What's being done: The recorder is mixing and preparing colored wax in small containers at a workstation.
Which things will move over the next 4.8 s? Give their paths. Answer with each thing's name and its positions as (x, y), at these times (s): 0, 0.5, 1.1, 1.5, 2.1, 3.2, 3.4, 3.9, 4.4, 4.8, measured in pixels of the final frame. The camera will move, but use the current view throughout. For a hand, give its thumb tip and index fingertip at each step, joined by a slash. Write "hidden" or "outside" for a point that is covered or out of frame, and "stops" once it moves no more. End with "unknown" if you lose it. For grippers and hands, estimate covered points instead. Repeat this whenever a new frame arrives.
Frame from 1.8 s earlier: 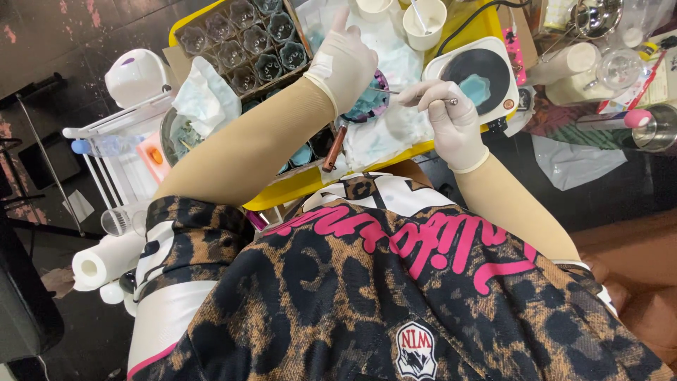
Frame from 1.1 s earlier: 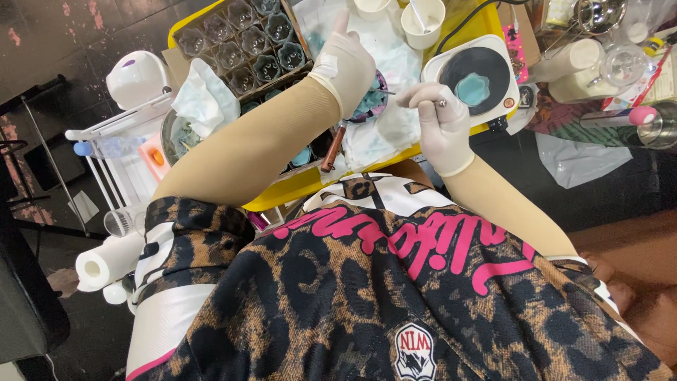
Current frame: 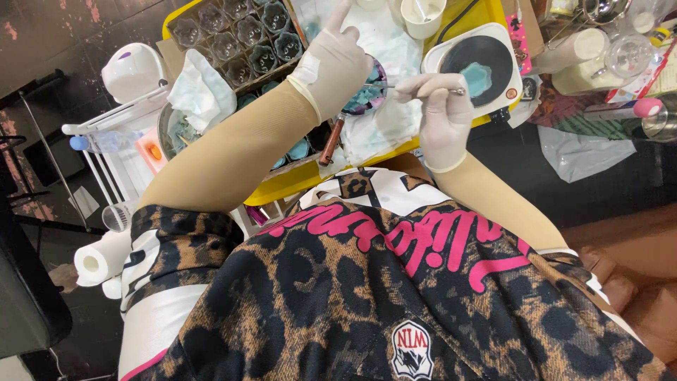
long metal spatula: (417, 89) (423, 90) (425, 88) (433, 101) (425, 122) (424, 115) (427, 114) (443, 115) (425, 115) (434, 119)
left hand: (336, 79)/(341, 73) (350, 71)/(345, 74) (355, 74)/(350, 73) (344, 71)/(348, 61) (342, 74)/(353, 65) stops
right hand: (438, 93)/(426, 92) (447, 92)/(436, 92) (448, 89)/(435, 88) (459, 100)/(463, 92) (456, 120)/(461, 116) (454, 113)/(453, 103) (458, 111)/(455, 106) (477, 114)/(483, 103) (454, 113)/(456, 103) (467, 117)/(466, 111)

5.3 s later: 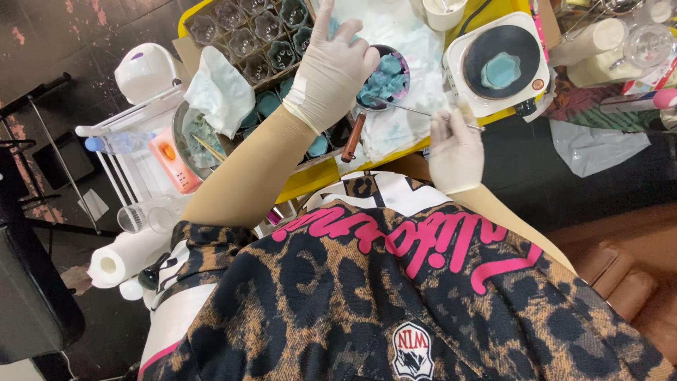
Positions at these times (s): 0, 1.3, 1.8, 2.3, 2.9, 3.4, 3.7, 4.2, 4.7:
long metal spatula: (428, 115) (453, 99) (432, 125) (431, 120) (449, 110) (447, 107) (445, 107) (430, 117) (428, 105)
nearly empty flower-shaped glass cup: hidden hidden hidden (367, 97) hidden hidden hidden hidden (338, 102)
left hand: (348, 70)/(359, 57) (355, 69)/(359, 68) (352, 98)/(356, 64) (356, 103)/(362, 70) (364, 108)/(364, 76) (363, 111)/(367, 86) (358, 95)/(365, 82) (351, 90)/(358, 80) (345, 115)/(332, 89)
right hand: (461, 115)/(461, 101) (468, 101)/(474, 90) (445, 127)/(448, 125) (455, 122)/(457, 116) (465, 109)/(470, 106) (461, 105)/(461, 105) (453, 106)/(450, 106) (431, 122)/(428, 127) (444, 110)/(442, 112)

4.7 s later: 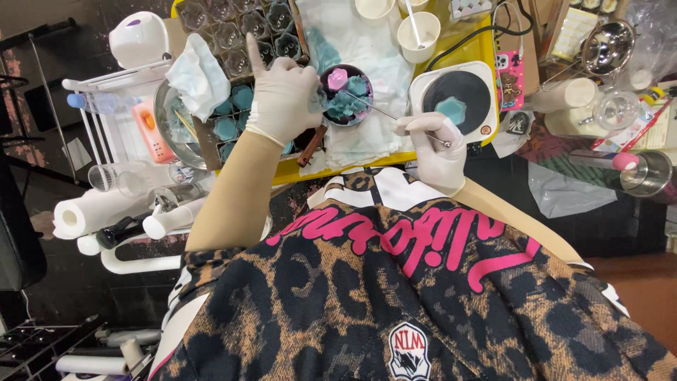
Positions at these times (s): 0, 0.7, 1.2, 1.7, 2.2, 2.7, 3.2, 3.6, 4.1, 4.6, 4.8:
long metal spatula: (400, 121) (406, 120) (462, 81) (519, 88) (534, 112) (511, 111) (510, 106) (508, 107) (508, 104) (504, 106) (505, 108)
nearly empty flower-shaped glass cup: (315, 101) (308, 107) (314, 99) (382, 81) (422, 62) (416, 84) (421, 87) stops
flower-shaped glass cup with blue wax: (451, 111) (451, 111) (451, 111) (451, 111) (451, 111) (451, 111) (451, 111) (451, 111) (451, 111) (451, 111) (407, 123)
left hand: (320, 116)/(311, 87) (313, 128)/(297, 98) (311, 111)/(326, 82) (379, 106)/(390, 69) (406, 85)/(427, 54) (398, 99)/(425, 76) (391, 84)/(441, 57) (387, 83)/(440, 60) (388, 95)/(413, 59) (409, 145)/(400, 110) (409, 144)/(395, 111)
right hand: (414, 129)/(411, 130) (423, 127)/(423, 130) (502, 91)/(511, 82) (568, 104)/(570, 102) (587, 136)/(597, 129) (555, 125)/(577, 115) (553, 109)/(572, 100) (546, 105)/(560, 95) (548, 99)/(560, 93) (541, 100)/(552, 93) (543, 102)/(553, 95)

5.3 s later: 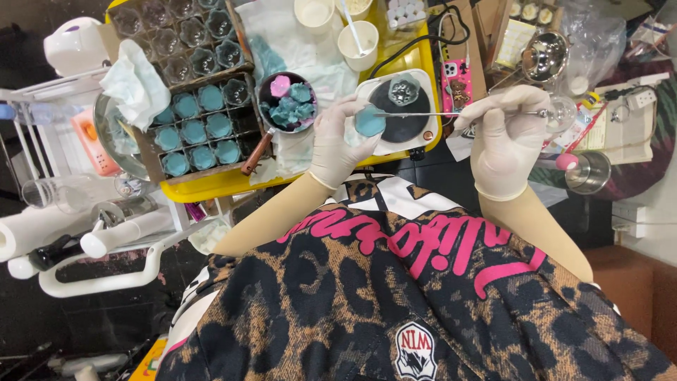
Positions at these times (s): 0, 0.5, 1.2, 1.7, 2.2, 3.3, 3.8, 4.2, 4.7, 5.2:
long metal spatula: (460, 114) (380, 142) (310, 128) (295, 111) (296, 113) (300, 128) (291, 121) (302, 105) (312, 98) (301, 103)
flower-shaped glass cup with blue wax: (369, 122) (321, 140) (278, 139) (264, 138) (254, 132) (264, 110) (262, 104) stops
left hand: (377, 135)/(364, 109) (332, 151)/(305, 126) (291, 153)/(261, 122) (272, 155)/(262, 122) (263, 152)/(249, 116) (282, 125)/(248, 90) (280, 122)/(248, 90) (281, 117)/(247, 87) (278, 115)/(247, 84) (276, 114)/(259, 83)
right hand: (492, 112)/(504, 104) (394, 147)/(413, 141) (315, 123)/(329, 142) (300, 102)/(319, 110) (308, 115)/(326, 107) (309, 130)/(327, 126) (294, 125)/(321, 115) (298, 95)/(328, 97) (318, 88)/(342, 92) (305, 99)/(327, 100)

